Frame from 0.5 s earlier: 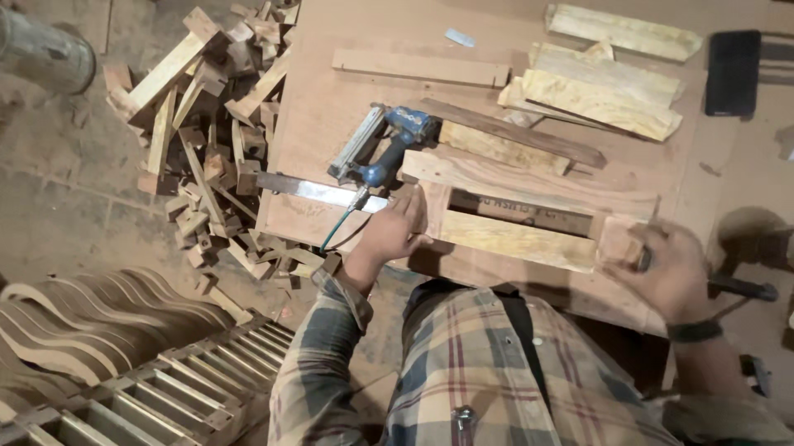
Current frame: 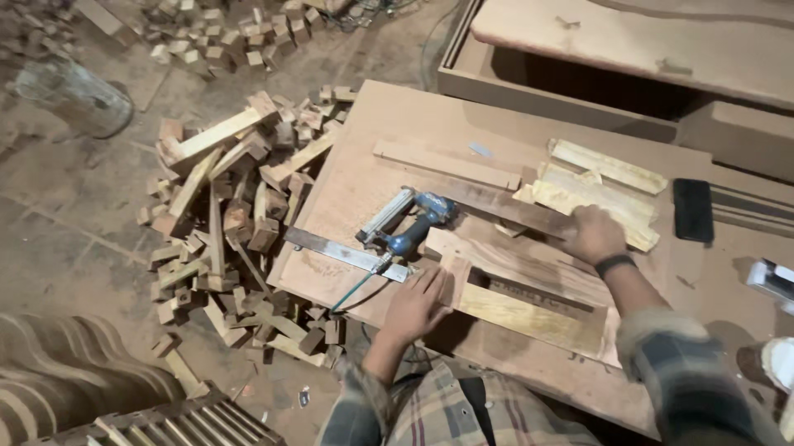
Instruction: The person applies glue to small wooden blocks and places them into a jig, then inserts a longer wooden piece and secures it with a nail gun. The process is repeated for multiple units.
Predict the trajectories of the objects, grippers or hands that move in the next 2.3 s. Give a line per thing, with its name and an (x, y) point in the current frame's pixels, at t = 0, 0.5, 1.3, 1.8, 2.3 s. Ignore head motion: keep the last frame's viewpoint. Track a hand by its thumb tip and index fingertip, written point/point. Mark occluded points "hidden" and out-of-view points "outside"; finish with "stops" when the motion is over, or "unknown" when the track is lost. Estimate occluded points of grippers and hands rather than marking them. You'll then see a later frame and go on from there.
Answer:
dark wooden rail with attached pale yellow plank: (499, 209) (504, 385) (517, 367) (519, 368) (521, 359)
left hand: (448, 310)/(443, 269) (429, 360)/(432, 358) (446, 342)/(454, 342) (457, 337)/(457, 336) (461, 320)/(461, 328)
right hand: (555, 241)/(577, 223) (568, 429)/(570, 409) (581, 402)/(593, 389) (583, 391)/(591, 386) (580, 383)/(588, 373)

